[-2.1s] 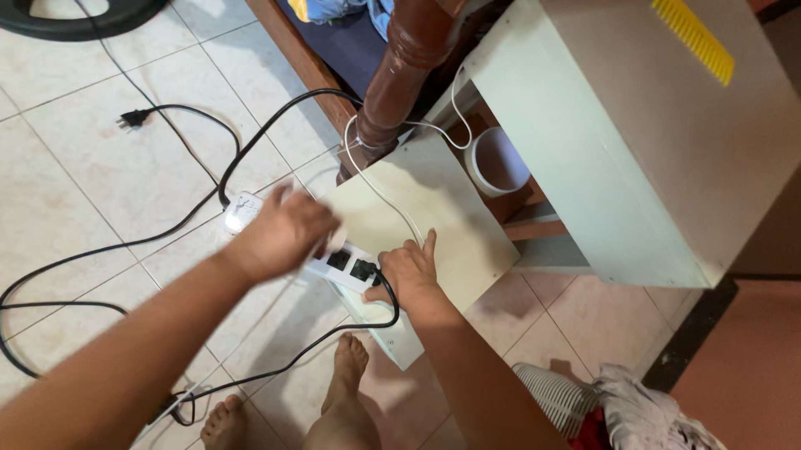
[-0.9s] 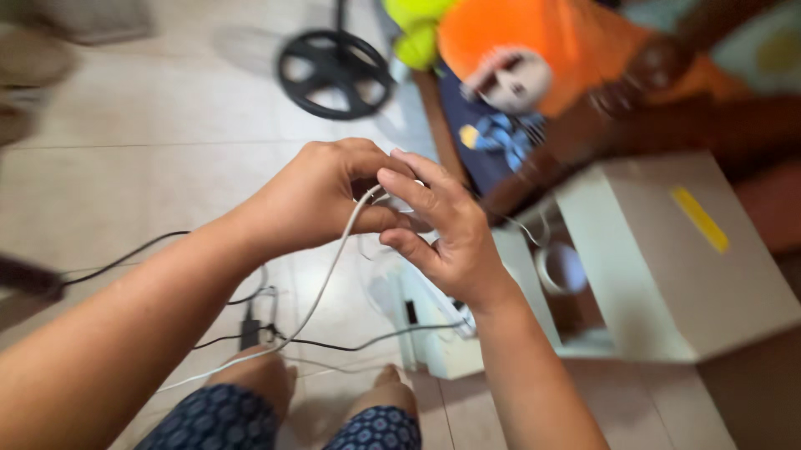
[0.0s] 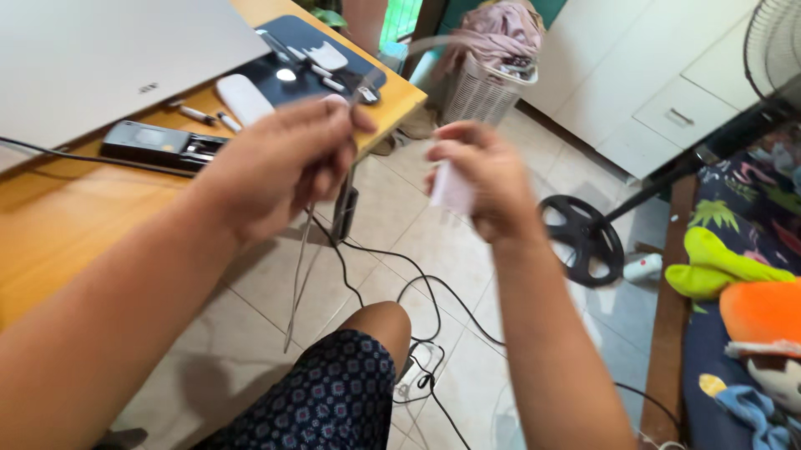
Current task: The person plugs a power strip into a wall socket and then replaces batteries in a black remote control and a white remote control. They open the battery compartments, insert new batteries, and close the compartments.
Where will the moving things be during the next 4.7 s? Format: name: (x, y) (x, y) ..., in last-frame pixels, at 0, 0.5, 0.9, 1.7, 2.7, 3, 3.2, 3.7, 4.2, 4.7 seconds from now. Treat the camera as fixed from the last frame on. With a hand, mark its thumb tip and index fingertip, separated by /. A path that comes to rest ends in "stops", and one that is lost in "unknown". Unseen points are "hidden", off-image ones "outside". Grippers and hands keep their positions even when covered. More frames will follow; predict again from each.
white USB charger with cable: (452, 190) (340, 159) (334, 148) (375, 129) outside (292, 17) (299, 52) (299, 44) (281, 38) (277, 29)
small pink device with strap: (367, 109) (321, 110) (332, 113) (335, 49) outside outside outside outside outside outside
left hand: (340, 122)/(360, 131) (316, 93)/(328, 83) (331, 113)/(322, 94) (328, 40)/(330, 26) outside outside outside outside outside (255, 14)/outside
right hand: (447, 153)/(445, 142) (330, 155)/(339, 151) (322, 132)/(332, 134) (359, 76)/(357, 84) outside outside (273, 29)/(276, 33) (288, 32)/(288, 23) (269, 19)/(274, 9) (266, 25)/(275, 11)

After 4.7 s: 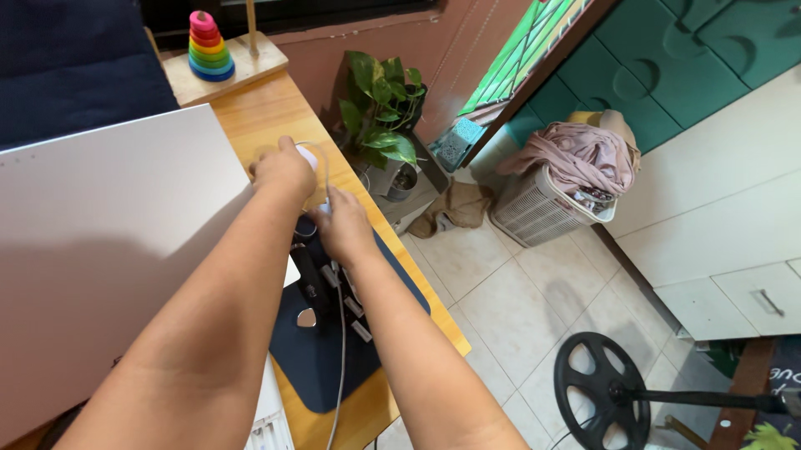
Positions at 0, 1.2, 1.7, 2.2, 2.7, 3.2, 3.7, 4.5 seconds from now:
left hand: (307, 179)/(283, 143) outside outside outside outside outside outside outside
right hand: (312, 208)/(331, 183) outside outside outside outside outside outside outside

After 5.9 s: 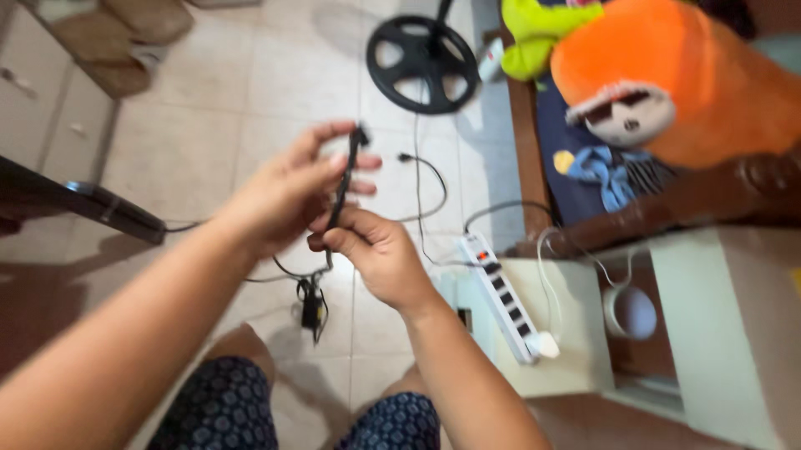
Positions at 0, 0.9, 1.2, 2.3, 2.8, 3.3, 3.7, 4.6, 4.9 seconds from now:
black laptop charger with cord: (310, 310) (102, 341) (24, 430) (73, 431) (40, 413) outside outside outside outside
left hand: (338, 154)/(355, 126) (185, 341)/(184, 339) outside/(10, 373) outside outside outside outside unknown

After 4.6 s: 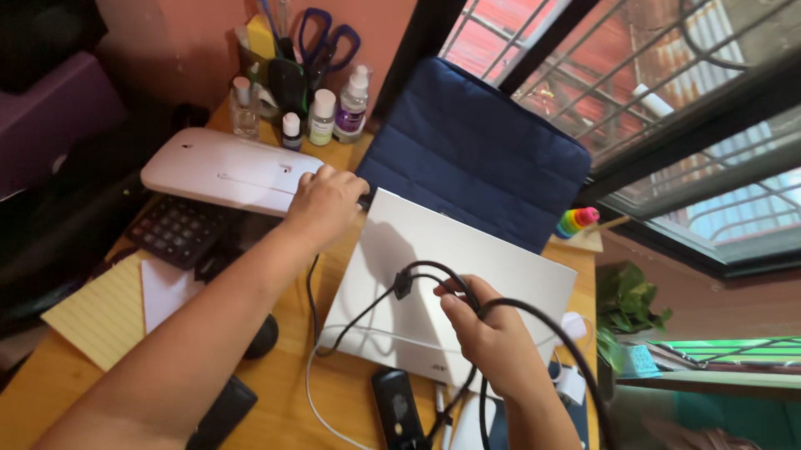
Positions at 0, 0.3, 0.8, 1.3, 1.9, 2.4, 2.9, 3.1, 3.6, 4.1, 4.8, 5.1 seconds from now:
black laptop charger with cord: (466, 312) (454, 291) (443, 281) (416, 396) outside outside outside outside (228, 361) (249, 284) (261, 273) (266, 268)
left hand: (356, 207)/(364, 193) (366, 206)/(366, 195) (364, 196)/(372, 193) (357, 197)/(364, 190) (425, 443)/(470, 328) outside/(481, 391) outside outside/(493, 423) (174, 181)/(226, 203) (298, 196)/(295, 214) (316, 227)/(306, 208) (309, 221)/(306, 206)
right hand: (444, 301)/(436, 297) (436, 296)/(430, 296) (432, 287)/(432, 294) (464, 306)/(451, 298) (597, 434)/(562, 402) outside (752, 198)/(737, 240) (717, 168)/(682, 206) (368, 314)/(371, 313) (278, 345)/(281, 320) (267, 367)/(300, 323) (262, 370)/(261, 351)

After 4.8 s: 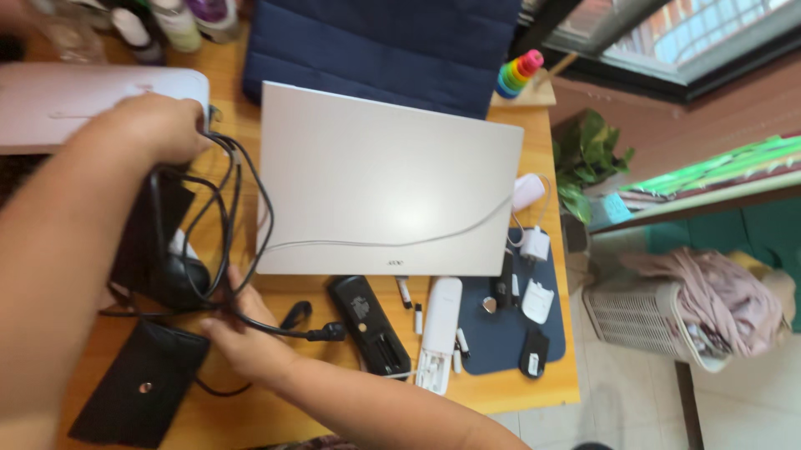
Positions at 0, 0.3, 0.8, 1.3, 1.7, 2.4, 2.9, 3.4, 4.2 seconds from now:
black remote control: (369, 326) (369, 326) (369, 326) (369, 326) (359, 317) (399, 332) (398, 323) (386, 288) (412, 275)
white battery with black end: (404, 292) (404, 292) (404, 292) (404, 292) (404, 292) hidden hidden (418, 304) (468, 297)
left hand: (213, 149)/(193, 127) (193, 145)/(185, 125) (284, 310)/(296, 283) (314, 334)/(319, 316) (344, 327)/(336, 307) (372, 370)/(359, 341) (401, 354)/(407, 319) (386, 306)/(402, 269) (411, 250)/(441, 257)
right hand: (204, 325)/(231, 267) (205, 326)/(203, 305) (202, 377)/(188, 367) (393, 329)/(388, 305) (363, 371)/(393, 310) (397, 394)/(425, 336) (429, 373)/(433, 333) (410, 310)/(416, 304) (477, 304)/(482, 286)

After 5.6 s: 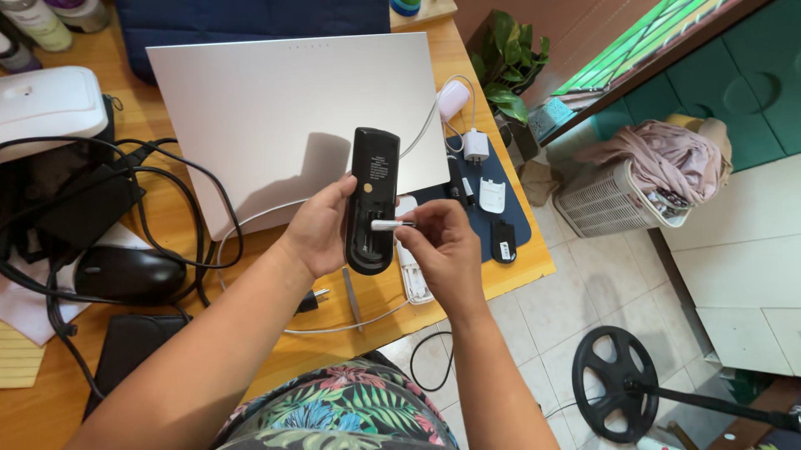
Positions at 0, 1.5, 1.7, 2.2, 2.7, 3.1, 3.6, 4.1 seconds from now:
black remote control: (372, 200) (370, 198) (361, 193) (348, 212) (326, 205) (349, 211) (364, 197) (372, 195)
white battery with black end: (392, 225) (363, 239) (354, 234) (343, 245) (318, 239) (342, 244) (364, 228) (369, 228)
white battery with black end: hidden hidden hidden hidden (379, 234) (394, 225) (390, 218) (381, 220)
left hand: (350, 177)/(388, 186) (350, 176)/(375, 168) (349, 174)/(367, 163) (353, 218)/(358, 186) (328, 227)/(338, 181) (351, 224)/(358, 184) (352, 187)/(371, 165) (359, 185)/(381, 164)
right hand: (401, 231)/(410, 215) (366, 227)/(364, 209) (370, 217)/(364, 202) (381, 239)/(377, 232) (379, 224)/(378, 214) (407, 212)/(407, 204) (394, 225)/(404, 214) (383, 248)/(383, 240)

